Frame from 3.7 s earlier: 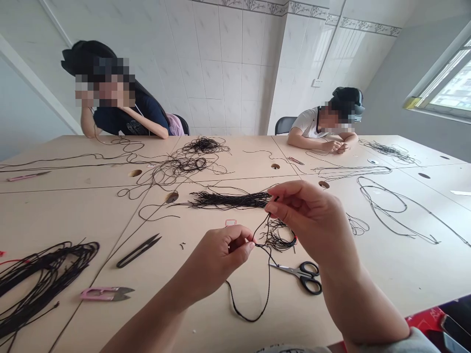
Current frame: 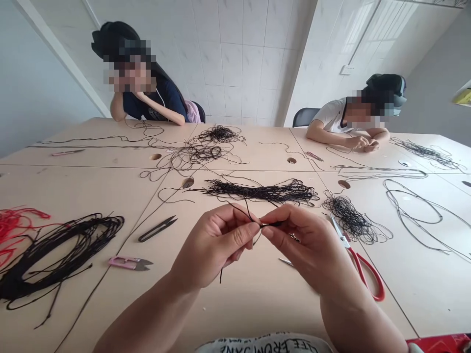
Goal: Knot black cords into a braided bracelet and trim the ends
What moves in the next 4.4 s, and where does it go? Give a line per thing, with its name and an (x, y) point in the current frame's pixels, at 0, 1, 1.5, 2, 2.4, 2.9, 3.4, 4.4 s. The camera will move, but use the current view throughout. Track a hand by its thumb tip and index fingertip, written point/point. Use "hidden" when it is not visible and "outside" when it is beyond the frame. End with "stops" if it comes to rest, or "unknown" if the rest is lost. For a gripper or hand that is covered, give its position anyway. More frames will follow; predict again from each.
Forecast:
left hand: (261, 221)/(256, 229) (256, 217)/(254, 221) (254, 212)/(251, 222) (260, 217)/(260, 220) (264, 223)/(261, 221) (261, 224)/(262, 225) (265, 215)/(257, 221) (260, 214)/(250, 218)
right hand: (261, 225)/(260, 228) (263, 218)/(264, 217) (263, 220)/(259, 223) (265, 225)/(260, 234) (267, 229)/(263, 237) (261, 225)/(255, 211) (270, 218)/(269, 219) (264, 213)/(265, 216)

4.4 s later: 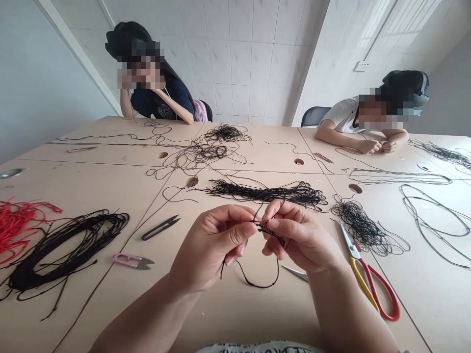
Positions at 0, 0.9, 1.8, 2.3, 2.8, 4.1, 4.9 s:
black braided cord bracelet: (263, 230) (250, 211) (259, 219) (264, 223) (270, 229) (254, 217) (257, 220)
left hand: (263, 224)/(252, 227) (250, 209)/(239, 215) (261, 218)/(255, 227) (258, 222)/(261, 227) (265, 229)/(260, 230) (258, 216)/(247, 217) (264, 220)/(254, 219)
right hand: (267, 223)/(268, 224) (261, 225)/(251, 211) (258, 218)/(259, 218) (263, 227)/(260, 214) (280, 212)/(285, 213) (253, 244)/(253, 239) (267, 213)/(262, 221)

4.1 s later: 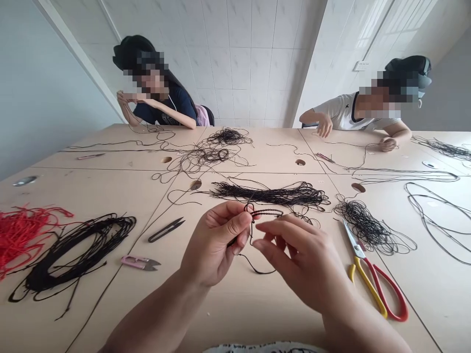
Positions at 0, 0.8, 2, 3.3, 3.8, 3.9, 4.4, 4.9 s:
black braided cord bracelet: (256, 217) (259, 219) (259, 220) (260, 224) (254, 220) (254, 220) (268, 230) (270, 235)
left hand: (260, 215)/(249, 217) (265, 219)/(256, 219) (262, 221)/(252, 218) (261, 221)/(254, 220) (259, 216)/(246, 213) (258, 216)/(247, 211) (272, 230)/(271, 239) (283, 235)/(273, 236)
right hand: (256, 243)/(255, 238) (268, 212)/(264, 221) (260, 223)/(258, 229) (249, 237)/(252, 249) (266, 265)/(266, 276) (264, 265)/(264, 274) (267, 224)/(261, 231) (266, 219)/(270, 229)

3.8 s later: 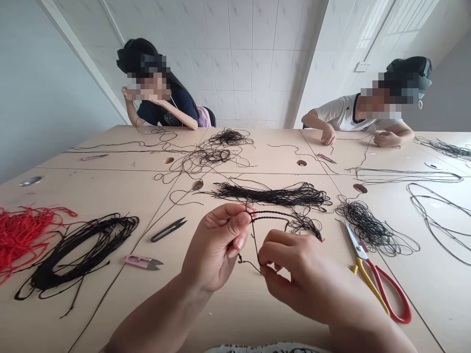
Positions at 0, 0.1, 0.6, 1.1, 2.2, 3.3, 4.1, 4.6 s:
black braided cord bracelet: (256, 220) (256, 219) (270, 230) (271, 234) (263, 227) (263, 231) (264, 231) (260, 236)
left hand: (261, 215)/(247, 212) (260, 215)/(249, 210) (274, 229)/(272, 238) (284, 234)/(274, 235) (266, 223)/(258, 221) (263, 224)/(258, 223) (269, 238)/(263, 229) (261, 228)/(250, 228)
right hand: (268, 264)/(267, 275) (266, 264)/(266, 274) (269, 224)/(263, 230) (268, 218)/(272, 228) (250, 246)/(257, 256) (260, 237)/(264, 252) (259, 230)/(267, 246) (257, 243)/(257, 248)

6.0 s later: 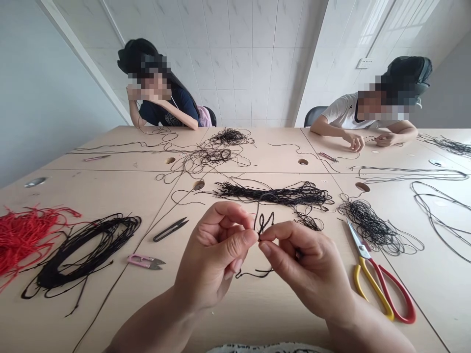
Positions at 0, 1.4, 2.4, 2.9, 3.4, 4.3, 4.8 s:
black braided cord bracelet: (261, 234) (281, 237) (266, 238) (265, 247) (265, 245) (263, 248) (269, 240)
left hand: (259, 229)/(246, 222) (274, 243)/(261, 234) (264, 231)/(247, 222) (266, 238)/(252, 227) (262, 248)/(253, 229) (253, 246)/(254, 220) (264, 245)/(267, 243)
right hand: (260, 244)/(257, 254) (298, 211)/(296, 213) (281, 245)/(279, 236) (264, 254)/(273, 252) (263, 246)/(277, 247) (267, 232)/(269, 241) (272, 228)/(275, 234)

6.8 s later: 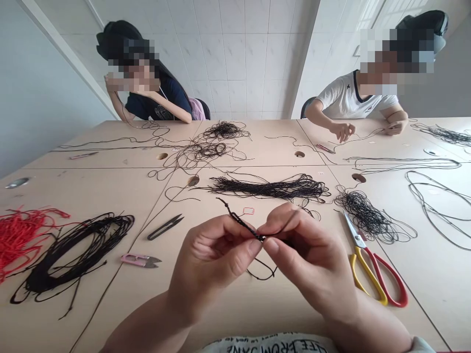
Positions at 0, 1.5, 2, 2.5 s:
left hand: (259, 240)/(254, 248) (234, 251)/(242, 230) (253, 245)/(256, 261) (256, 245)/(263, 247)
right hand: (259, 240)/(264, 244) (254, 255)/(267, 245) (260, 247)/(264, 254) (261, 241)/(265, 248)

